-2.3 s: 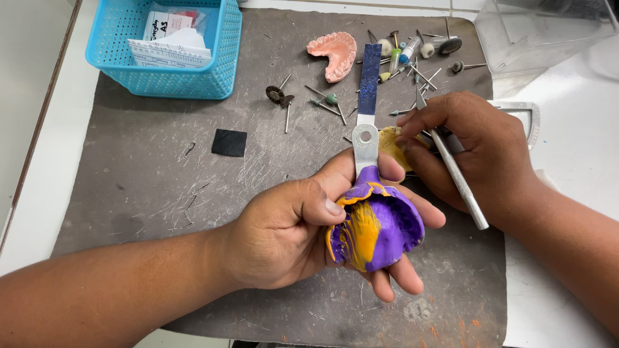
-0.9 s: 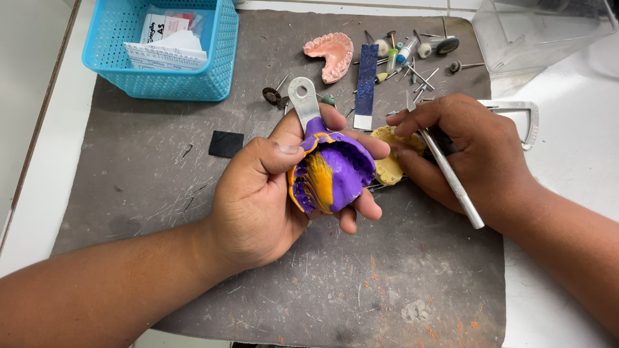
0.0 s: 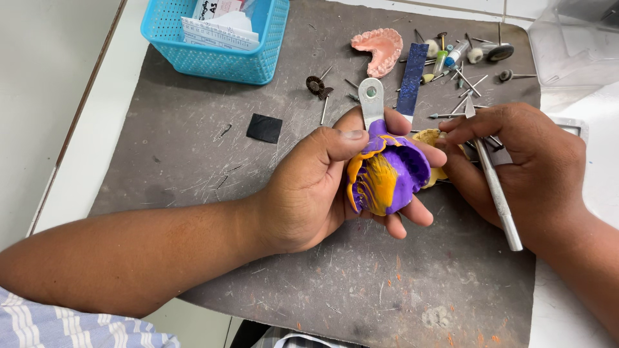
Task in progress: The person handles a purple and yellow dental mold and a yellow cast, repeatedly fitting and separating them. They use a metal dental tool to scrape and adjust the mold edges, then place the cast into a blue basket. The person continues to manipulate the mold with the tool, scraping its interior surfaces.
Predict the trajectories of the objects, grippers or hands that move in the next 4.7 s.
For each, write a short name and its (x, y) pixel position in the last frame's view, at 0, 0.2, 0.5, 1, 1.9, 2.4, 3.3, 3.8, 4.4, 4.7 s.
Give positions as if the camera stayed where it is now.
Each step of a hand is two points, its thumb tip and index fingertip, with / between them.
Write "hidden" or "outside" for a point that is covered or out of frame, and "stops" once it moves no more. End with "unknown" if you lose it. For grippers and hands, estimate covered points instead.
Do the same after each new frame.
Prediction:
purple and yellow dental mold: (387, 172) (388, 173) (391, 175) (390, 176) (376, 167) (380, 170) (378, 167) (396, 142) (367, 117) (366, 130)
yellow dental cast: (432, 151) (432, 150) (436, 149) (438, 148) (439, 160) (437, 161) (452, 149) (458, 159) (451, 159) (451, 157)
metal scalpel tool: (494, 181) (493, 179) (494, 179) (496, 181) (494, 179) (507, 185) (520, 183) (520, 193) (526, 206) (523, 188)
left hand: (361, 133)/(407, 130) (361, 133)/(409, 131) (366, 137)/(408, 137) (368, 140)/(413, 134) (355, 129)/(395, 125) (355, 119)/(405, 134) (355, 120)/(403, 134) (433, 194)/(405, 96) (365, 122)/(371, 104) (354, 117)/(351, 101)
right hand: (442, 146)/(462, 138) (442, 146)/(461, 135) (441, 147)/(464, 135) (440, 148)/(467, 132) (432, 157)/(460, 134) (451, 158)/(471, 139) (457, 163)/(494, 140) (457, 170)/(490, 148) (466, 175)/(494, 156) (466, 172)/(494, 158)

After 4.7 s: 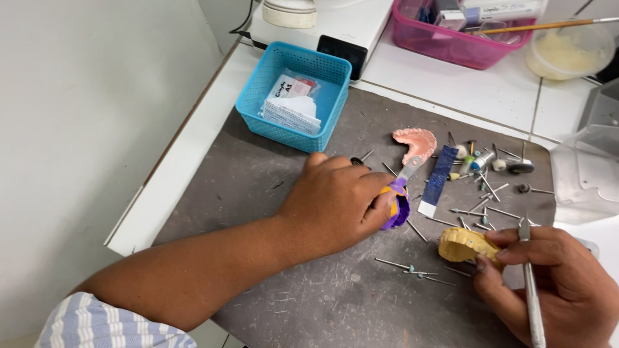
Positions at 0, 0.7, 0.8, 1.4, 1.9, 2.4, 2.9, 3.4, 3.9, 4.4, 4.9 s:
purple and yellow dental mold: (396, 203) (380, 202) stops
yellow dental cast: (468, 246) (470, 243) (469, 241) (470, 243) (466, 243) (461, 242) (450, 251) hidden hidden hidden hidden
metal scalpel tool: (531, 290) (538, 283) (538, 282) (540, 284) (535, 284) (531, 283) (518, 292) (550, 296) (596, 335) (618, 345) outside
blue plastic basket: (294, 97) (300, 102) (305, 113) (312, 120) stops
folded white paper form: (291, 113) (291, 127) (289, 138) (313, 75) (292, 59) (314, 78) (348, 130) (430, 220) (447, 240) (453, 251) (455, 254)
left hand: (387, 200)/(386, 185) (270, 139)/(270, 119) (265, 149)/(264, 131) (273, 101)/(258, 94) (269, 79)/(267, 65) (277, 87)/(285, 70) (311, 143)/(354, 137) (393, 229)/(427, 229) (419, 255)/(412, 197) (421, 265)/(419, 244) (423, 267)/(430, 236)
right hand: (481, 263)/(506, 256) (486, 250)/(514, 244) (487, 249)/(513, 241) (490, 255)/(515, 240) (487, 253)/(513, 243) (482, 250)/(502, 245) (474, 248)/(481, 238) (483, 266)/(466, 236) (481, 264)/(477, 259) (491, 270)/(494, 274) (491, 271)/(505, 287)

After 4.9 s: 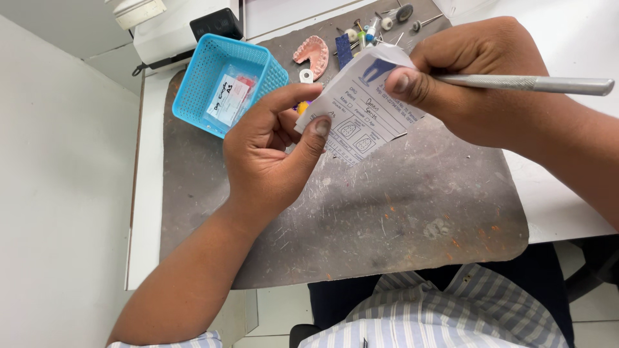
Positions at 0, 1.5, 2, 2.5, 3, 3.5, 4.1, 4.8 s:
purple and yellow dental mold: (304, 104) (304, 104) (306, 129) (312, 139) (303, 142) (305, 141) (317, 136) (310, 129)
yellow dental cast: hidden (372, 116) (372, 116) (381, 112) (405, 85) (348, 119) (344, 128) (343, 140)
metal scalpel tool: (517, 83) hidden (431, 111) stops
folded white paper form: (363, 104) (188, 108) stops
left hand: (327, 123)/(317, 93) (313, 152)/(299, 79) (313, 156)/(299, 105) (332, 173)/(301, 108) (330, 179)/(302, 115) (330, 177)/(290, 89) (333, 179)/(313, 87) (317, 178)/(311, 79)
right hand: (388, 93)/(419, 105) (372, 102)/(379, 93) (396, 84)/(390, 70) (380, 116)/(392, 94) (439, 60)/(393, 62) (365, 160)/(359, 80) (356, 180)/(356, 88) (342, 189)/(340, 113)

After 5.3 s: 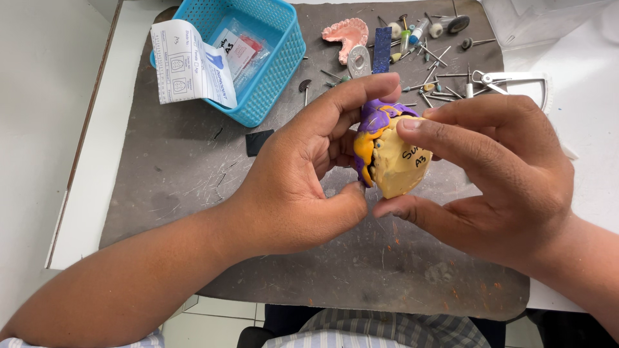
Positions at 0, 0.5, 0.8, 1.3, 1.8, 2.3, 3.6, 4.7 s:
purple and yellow dental mold: (376, 131) (377, 135) (378, 149) (386, 130) (384, 132) (386, 135) (394, 149) (389, 149)
yellow dental cast: (402, 159) (401, 157) (403, 161) (412, 158) (409, 160) (412, 168) (436, 182) (429, 184)
left hand: (363, 196)/(386, 78) (365, 195)/(397, 76) (366, 196)/(397, 103) (384, 176)/(393, 95) (382, 176)/(388, 90) (386, 179)/(394, 68) (363, 166)/(390, 94) (364, 170)/(396, 96)
right hand: (378, 210)/(406, 129) (381, 205)/(427, 127) (386, 209)/(420, 153) (382, 212)/(439, 117) (383, 205)/(426, 119) (388, 208)/(435, 124) (401, 237)/(474, 133) (403, 237)/(464, 136)

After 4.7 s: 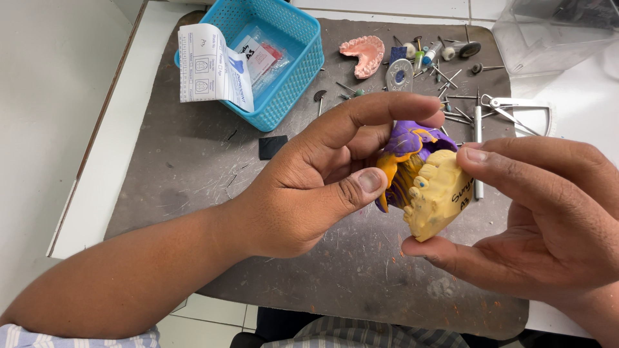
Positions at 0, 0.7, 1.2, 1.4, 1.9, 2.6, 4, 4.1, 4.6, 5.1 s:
purple and yellow dental mold: (405, 159) (407, 163) (413, 168) (411, 169) (396, 156) (395, 156) (394, 158) (398, 155) (384, 136) (395, 135)
yellow dental cast: (439, 194) (442, 197) (467, 206) (471, 207) (430, 186) (422, 184) (414, 179) (415, 181) (389, 168) (391, 163)
left hand: (380, 177)/(415, 110) (377, 174)/(406, 104) (372, 164)/(395, 94) (371, 163)/(396, 97) (381, 173)/(398, 103) (382, 183)/(400, 106) (380, 184)/(399, 110) (391, 185)/(412, 111) (393, 179)/(389, 86) (383, 190)/(381, 98)
right hand: (410, 245)/(474, 152) (413, 245)/(490, 154) (433, 264)/(522, 152) (436, 265)/(528, 151) (408, 237)/(473, 143) (399, 231)/(448, 145) (390, 227)/(426, 142) (391, 225)/(428, 145) (377, 214)/(396, 143) (393, 192)/(404, 114)

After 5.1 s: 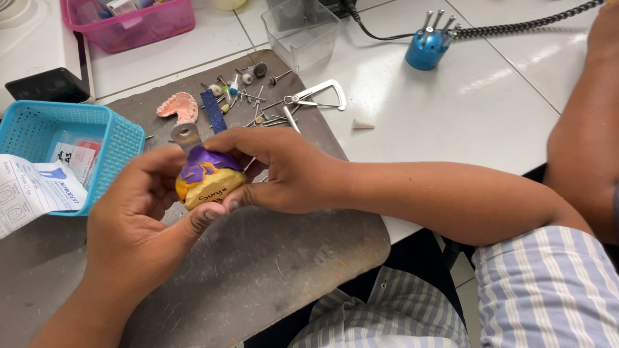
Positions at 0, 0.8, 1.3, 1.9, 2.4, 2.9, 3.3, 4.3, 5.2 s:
purple and yellow dental mold: (203, 166) (208, 168) (207, 169) (209, 174) (212, 176) (216, 176) (221, 175) (212, 190) (220, 203)
yellow dental cast: (214, 189) (215, 192) (214, 191) (216, 196) (219, 195) (226, 198) (230, 198) (231, 179) (236, 183)
left hand: (218, 213)/(175, 143) (219, 214)/(197, 171) (220, 213)/(196, 169) (218, 218)/(201, 179) (224, 215)/(200, 175) (228, 228)/(204, 186) (231, 228)/(213, 188) (179, 168)/(232, 184) (193, 177)/(246, 192)
right hand: (228, 211)/(203, 147) (229, 204)/(210, 151) (229, 206)/(210, 150) (230, 208)/(214, 157) (237, 209)/(220, 161) (249, 208)/(235, 154) (248, 211)/(232, 159) (242, 213)/(216, 149) (248, 211)/(227, 155)

